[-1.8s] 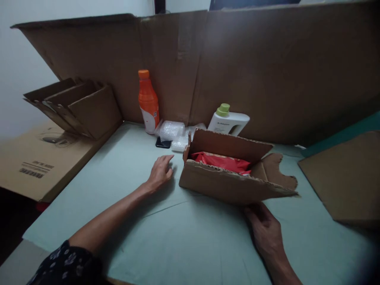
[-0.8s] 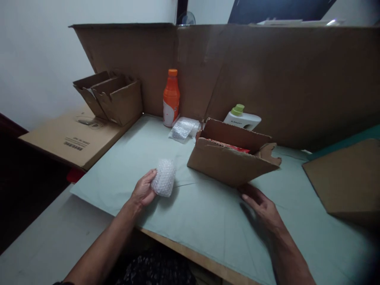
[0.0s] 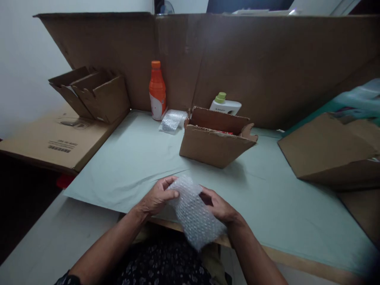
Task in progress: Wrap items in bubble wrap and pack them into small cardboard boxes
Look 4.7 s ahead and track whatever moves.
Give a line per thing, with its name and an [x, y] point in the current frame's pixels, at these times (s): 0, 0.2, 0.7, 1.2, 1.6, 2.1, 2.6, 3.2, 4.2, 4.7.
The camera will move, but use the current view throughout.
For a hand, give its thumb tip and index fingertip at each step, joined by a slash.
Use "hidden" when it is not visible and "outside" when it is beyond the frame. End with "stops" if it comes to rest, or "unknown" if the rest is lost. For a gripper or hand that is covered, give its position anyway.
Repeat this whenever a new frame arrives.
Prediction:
small cardboard box with red snack bags: [215, 139] [215, 139] [215, 139] [215, 139] [215, 139] [215, 139] [215, 139] [204, 134] stops
strip of bubble wrap: [195, 212] [190, 194] [168, 199] [164, 200] [179, 201] [183, 191] [197, 194] [197, 194] [189, 192] [202, 219]
left hand: [181, 194]/[182, 184] [177, 185]/[177, 178] [133, 196]/[136, 189] [146, 189]/[149, 175] [172, 199]/[166, 186] [144, 180]/[143, 181] [172, 159]/[169, 144] [180, 148]/[179, 135] [151, 187]/[149, 185] [180, 166]/[186, 160]
right hand: [202, 206]/[186, 186] [201, 205]/[188, 190] [195, 194]/[193, 188] [180, 202]/[177, 203] [197, 197]/[194, 194] [217, 193]/[215, 188] [230, 167]/[240, 155] [212, 154]/[215, 150] [227, 191]/[228, 191] [218, 252]/[219, 224]

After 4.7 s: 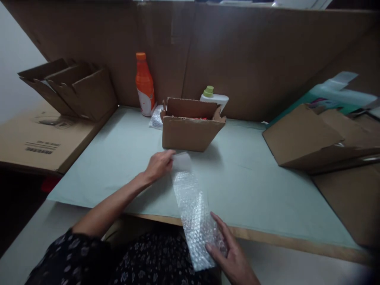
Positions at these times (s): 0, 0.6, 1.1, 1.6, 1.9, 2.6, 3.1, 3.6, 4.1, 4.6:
strip of bubble wrap: [193, 210] [190, 197] [187, 185] [182, 183] [184, 182] [184, 184] [183, 193] [176, 193] [196, 195] [253, 126]
left hand: [170, 161]/[176, 155] [177, 245]/[188, 220] [178, 201]/[179, 184] [178, 216]/[183, 206] [176, 199]/[179, 191] [176, 194]/[176, 182] [173, 194]/[173, 189] [172, 196]/[163, 174] [181, 162]/[185, 140] [173, 138]/[179, 137]
right hand: [208, 239]/[209, 213] [209, 223]/[209, 202] [197, 217]/[190, 203] [195, 211]/[185, 207] [198, 203]/[195, 193] [189, 205]/[187, 194] [191, 202]/[190, 191] [181, 201]/[178, 196] [196, 190]/[196, 188] [248, 131]/[257, 119]

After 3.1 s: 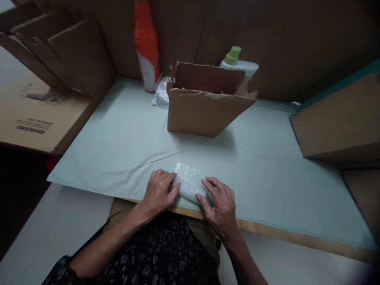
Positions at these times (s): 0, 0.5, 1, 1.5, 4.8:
strip of bubble wrap: [189, 183] [181, 183] [204, 187] [309, 101] hidden
left hand: [177, 182]/[178, 177] [177, 186]/[167, 161] [191, 150]/[198, 122] [182, 119]/[190, 117] [193, 186]/[202, 180]
right hand: [197, 193]/[197, 182] [186, 192]/[184, 185] [206, 182]/[205, 178] [298, 111]/[322, 91] unknown

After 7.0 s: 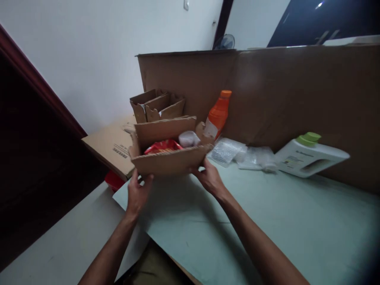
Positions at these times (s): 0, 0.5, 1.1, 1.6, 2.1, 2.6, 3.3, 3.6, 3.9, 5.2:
small cardboard box with red snack bags: [168, 150] [119, 127] [122, 123] [123, 123] [124, 126] [120, 125] [160, 141] stops
strip of bubble wrap: [189, 139] [132, 116] [132, 113] [134, 112] [134, 112] [130, 111] hidden hidden hidden hidden
left hand: [152, 174]/[147, 167] [115, 150]/[111, 144] [121, 150]/[114, 140] [125, 150]/[119, 142] [127, 146]/[103, 131] [123, 145]/[100, 131] [148, 164]/[130, 152] [208, 243]/[214, 223] outside [225, 225]/[222, 211]
right hand: [190, 168]/[192, 160] [139, 141]/[146, 128] [141, 136]/[147, 126] [154, 163]/[151, 157] [193, 195]/[190, 192] [193, 198]/[191, 195] [199, 214]/[194, 208] [219, 242]/[215, 230] outside outside/[304, 269]

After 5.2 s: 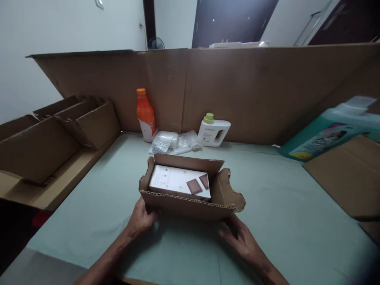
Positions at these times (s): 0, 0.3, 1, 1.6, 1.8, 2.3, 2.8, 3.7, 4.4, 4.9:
small cardboard box with white carton: [187, 192] [193, 189] [194, 192] [180, 186] [182, 187] [188, 167] [188, 167] [188, 167] [193, 157] [192, 156]
sheet of bubble wrap: [190, 141] [190, 141] [206, 148] [254, 188] [257, 187] [248, 183] [237, 202] [200, 244] [200, 241] [196, 247]
left hand: [157, 208]/[158, 196] [157, 204]/[159, 193] [157, 205]/[159, 191] [158, 204]/[154, 196] [159, 203]/[154, 194] [168, 189]/[161, 174] [164, 226]/[165, 212] [173, 242]/[175, 221] [169, 175]/[162, 159] [175, 265]/[179, 233]
right hand: [220, 228]/[212, 212] [212, 167]/[209, 169] [217, 145]/[216, 145] [263, 196]/[262, 189] [222, 203]/[216, 191] [243, 187]/[246, 177] [246, 219]/[245, 207] [226, 248]/[221, 235] [214, 180]/[215, 173] [215, 217]/[214, 211]

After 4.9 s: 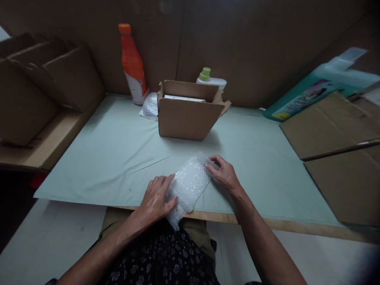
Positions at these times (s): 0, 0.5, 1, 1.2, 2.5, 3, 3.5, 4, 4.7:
small cardboard box with white carton: [189, 112] [189, 112] [189, 112] [189, 112] [189, 112] [189, 112] [189, 112] [189, 112] [191, 102]
sheet of bubble wrap: [189, 186] [184, 162] [179, 163] [194, 163] [160, 190] [145, 187] [162, 194] [175, 181] [174, 183]
sheet of bubble wrap: hidden [177, 198] [172, 195] [174, 156] [174, 156] hidden hidden hidden hidden
left hand: [173, 196]/[175, 176] [164, 193]/[166, 172] [163, 187]/[161, 165] [175, 180]/[176, 167] [150, 198]/[156, 188] [128, 196]/[125, 180] [146, 195]/[150, 178] [160, 184]/[162, 170] [167, 128]/[163, 114]
right hand: [205, 164]/[205, 161] [192, 143]/[188, 139] [188, 145]/[187, 147] [201, 156]/[200, 155] [160, 155]/[164, 143] [149, 154]/[151, 143] [169, 151]/[169, 152] [192, 139]/[191, 135] [202, 124]/[206, 119]

